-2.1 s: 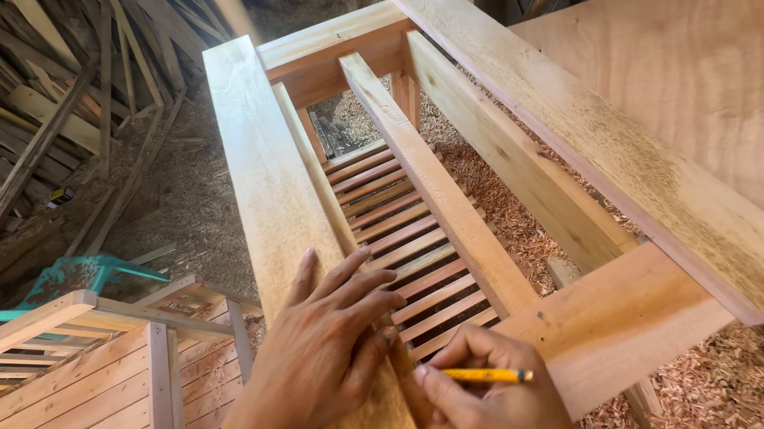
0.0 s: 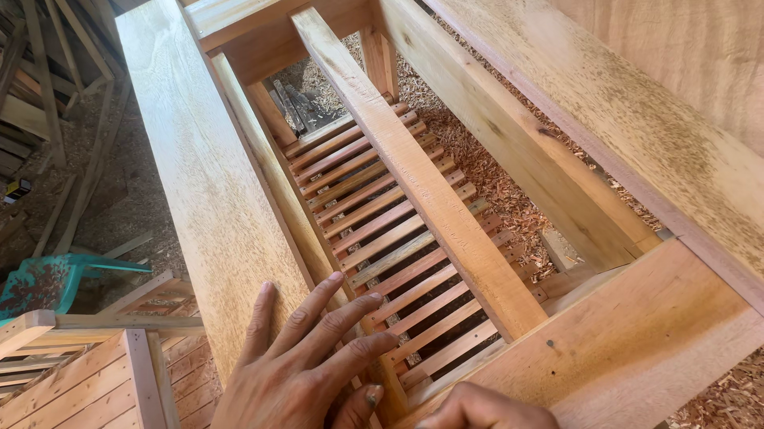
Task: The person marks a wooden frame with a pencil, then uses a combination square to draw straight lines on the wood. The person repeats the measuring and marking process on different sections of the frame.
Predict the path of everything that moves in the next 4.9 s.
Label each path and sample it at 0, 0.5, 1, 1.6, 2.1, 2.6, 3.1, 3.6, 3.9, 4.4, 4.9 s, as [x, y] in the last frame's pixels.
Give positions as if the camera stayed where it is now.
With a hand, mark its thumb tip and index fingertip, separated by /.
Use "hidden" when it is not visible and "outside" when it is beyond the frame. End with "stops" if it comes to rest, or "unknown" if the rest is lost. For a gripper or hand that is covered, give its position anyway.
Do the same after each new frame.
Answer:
yellow pencil: hidden [433, 420] [275, 266] [196, 16] [227, 40] [232, 59] [232, 62] [229, 60] [229, 59] [233, 47] outside
left hand: [384, 386]/[395, 338] [369, 396]/[377, 341] [79, 265]/[79, 202] [130, 94]/[106, 32] [205, 107]/[185, 55] [188, 107]/[188, 84] [194, 100]/[192, 79] [199, 94]/[195, 74] [201, 90]/[196, 70] [203, 84]/[195, 65] outside

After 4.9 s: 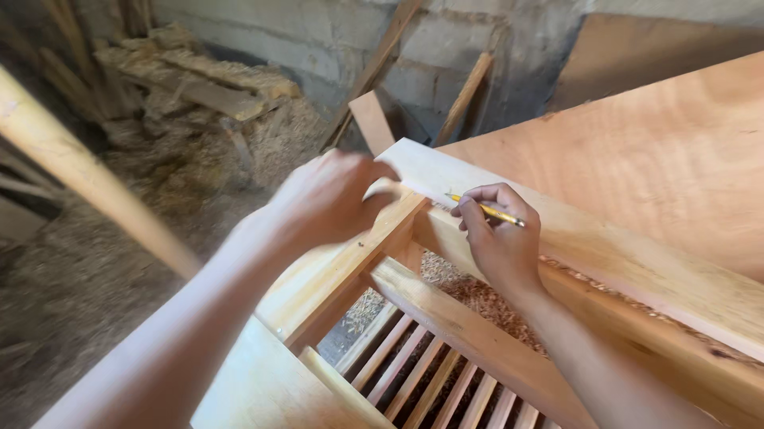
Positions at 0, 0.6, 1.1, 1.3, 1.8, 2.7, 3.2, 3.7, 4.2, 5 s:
yellow pencil: [487, 210] [449, 213] [447, 211] [450, 209] [448, 207] outside hidden hidden outside outside
left hand: [386, 201]/[389, 185] [433, 183]/[439, 174] [432, 181]/[439, 172] [431, 180]/[439, 171] [431, 179]/[439, 169] [567, 239]/[598, 188] unknown
right hand: [462, 200]/[460, 202] [437, 209]/[439, 203] [432, 207]/[435, 199] [432, 203]/[435, 200] [433, 202]/[435, 197] [695, 345]/[696, 324] unknown

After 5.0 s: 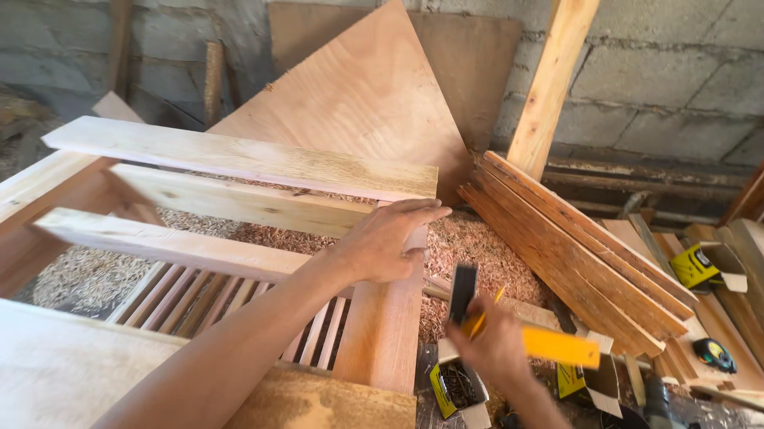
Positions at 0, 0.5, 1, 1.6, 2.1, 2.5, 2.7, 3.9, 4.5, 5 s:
yellow pencil: [487, 313] [472, 230] [526, 275] hidden hidden hidden hidden [519, 211] [486, 211] [479, 205]
yellow try square with black handle: [531, 341] [430, 205] [521, 258] [480, 312] [426, 269] [431, 265] [432, 263] [427, 254] stops
pale wooden plank with pink edge: [239, 158] [239, 158] [235, 160] [255, 200] [259, 184] [259, 178] [256, 175] [247, 170] [249, 170] [257, 176]
left hand: [414, 254]/[449, 206] [400, 188]/[403, 176] [307, 208]/[342, 153] [333, 218]/[382, 204] [363, 194]/[388, 129] [414, 189]/[408, 155] [421, 185]/[419, 158] [428, 179]/[418, 161] [427, 181]/[420, 158] [427, 183]/[424, 158]
right hand: [450, 327]/[467, 316] [428, 244]/[439, 211] [492, 251]/[489, 253] [472, 264]/[468, 264] [433, 229]/[424, 237] [431, 223]/[422, 229] [431, 220]/[424, 224] [511, 189]/[499, 176] [472, 201]/[465, 193] [468, 198]/[461, 193]

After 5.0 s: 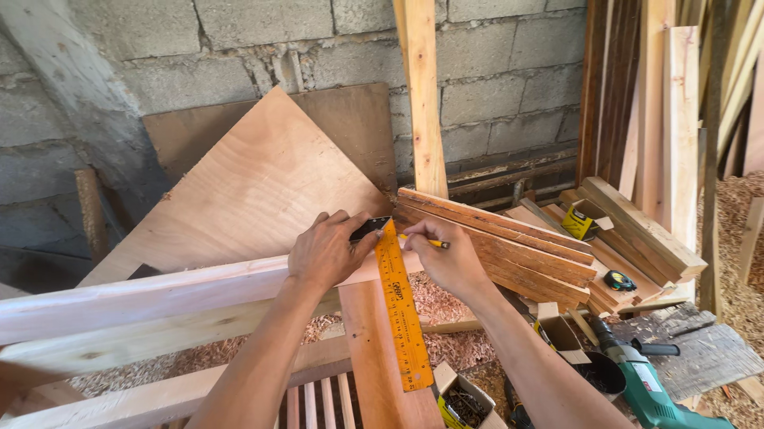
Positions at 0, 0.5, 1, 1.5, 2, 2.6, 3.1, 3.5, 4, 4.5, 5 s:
yellow pencil: [426, 241] [438, 247] [446, 253] [454, 258] [430, 268] [412, 297] [426, 373] [455, 369] [391, 395] [436, 358] [400, 332]
yellow try square with black handle: [401, 304] [403, 306] [437, 295] [453, 299] [436, 310] [417, 347] outside outside outside outside outside
wide pale wooden plank: hidden hidden hidden hidden outside outside outside [96, 427] outside outside outside
pale wooden plank with pink edge: [209, 292] [204, 291] [179, 302] [192, 319] [177, 323] [192, 328] stops
left hand: [378, 238]/[365, 218] [380, 239]/[367, 216] [337, 290]/[336, 246] [334, 310]/[341, 271] [343, 283]/[324, 239] outside/[279, 406] outside outside/[253, 344] [295, 378]/[260, 294] [322, 346]/[299, 321] [325, 341]/[305, 326]
right hand: [415, 238]/[407, 236] [418, 251]/[413, 258] [418, 273]/[439, 247] [422, 273]/[449, 251] [404, 285]/[425, 259] [375, 314]/[397, 288] [381, 392]/[403, 353] [409, 382]/[442, 348] [358, 406]/[387, 365] [419, 343]/[406, 323] [385, 333]/[375, 332]

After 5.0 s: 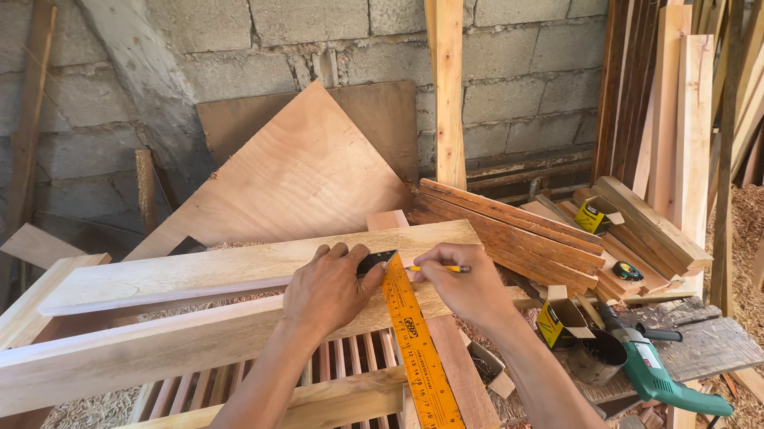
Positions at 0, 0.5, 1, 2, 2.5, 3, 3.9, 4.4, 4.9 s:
yellow pencil: [438, 268] [442, 264] [412, 314] [74, 396] [40, 362] [157, 350] [129, 384] [123, 384] [22, 405]
yellow try square with black handle: [418, 340] [418, 340] [413, 329] [82, 426] outside outside outside outside outside
wide pale wooden plank: [227, 336] [228, 334] [187, 348] [137, 381] [155, 370] [208, 355] [213, 371] [191, 388] [160, 397]
left hand: [381, 269]/[361, 261] [380, 272]/[360, 264] [372, 277]/[341, 238] outside outside outside outside outside outside
right hand: [427, 267]/[417, 269] [425, 262]/[415, 269] [395, 326]/[405, 293] outside/[62, 378] outside/[39, 352] [107, 391]/[150, 338] [92, 422]/[111, 381] [73, 415]/[104, 383] outside

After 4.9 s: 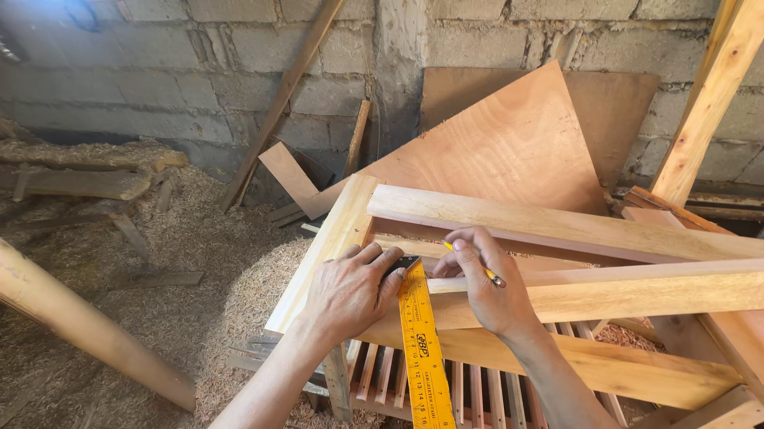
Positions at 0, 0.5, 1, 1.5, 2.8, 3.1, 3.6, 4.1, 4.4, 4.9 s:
yellow pencil: [475, 263] [462, 285] [465, 287] [432, 293] [513, 238] [567, 242] [544, 236] [568, 203] [611, 210] outside
yellow try square with black handle: [421, 346] [421, 344] [421, 343] [421, 323] [510, 282] [563, 292] [551, 288] [568, 249] [611, 256] outside
wide pale wooden plank: [573, 294] [580, 293] [590, 293] [576, 295] [515, 277] [481, 306] [514, 330] stops
pale wooden plank with pink edge: [567, 230] [567, 230] [567, 230] [567, 230] [567, 230] [567, 230] [567, 230] [571, 226] [567, 225] [657, 49]
left hand: [399, 272]/[393, 251] [399, 271]/[395, 252] [401, 269]/[395, 251] [403, 273]/[396, 233] [464, 321]/[455, 232] [452, 345]/[459, 260] [454, 244]/[441, 223] [534, 212]/[530, 242] [511, 201]/[510, 214] [589, 8]/[579, 34]
right hand: [460, 244]/[444, 248] [447, 279]/[444, 284] [446, 284]/[452, 297] [408, 325]/[428, 280] [489, 238]/[515, 211] [537, 249]/[561, 219] [511, 241]/[530, 219] [534, 206]/[562, 190] [580, 211]/[607, 189] outside

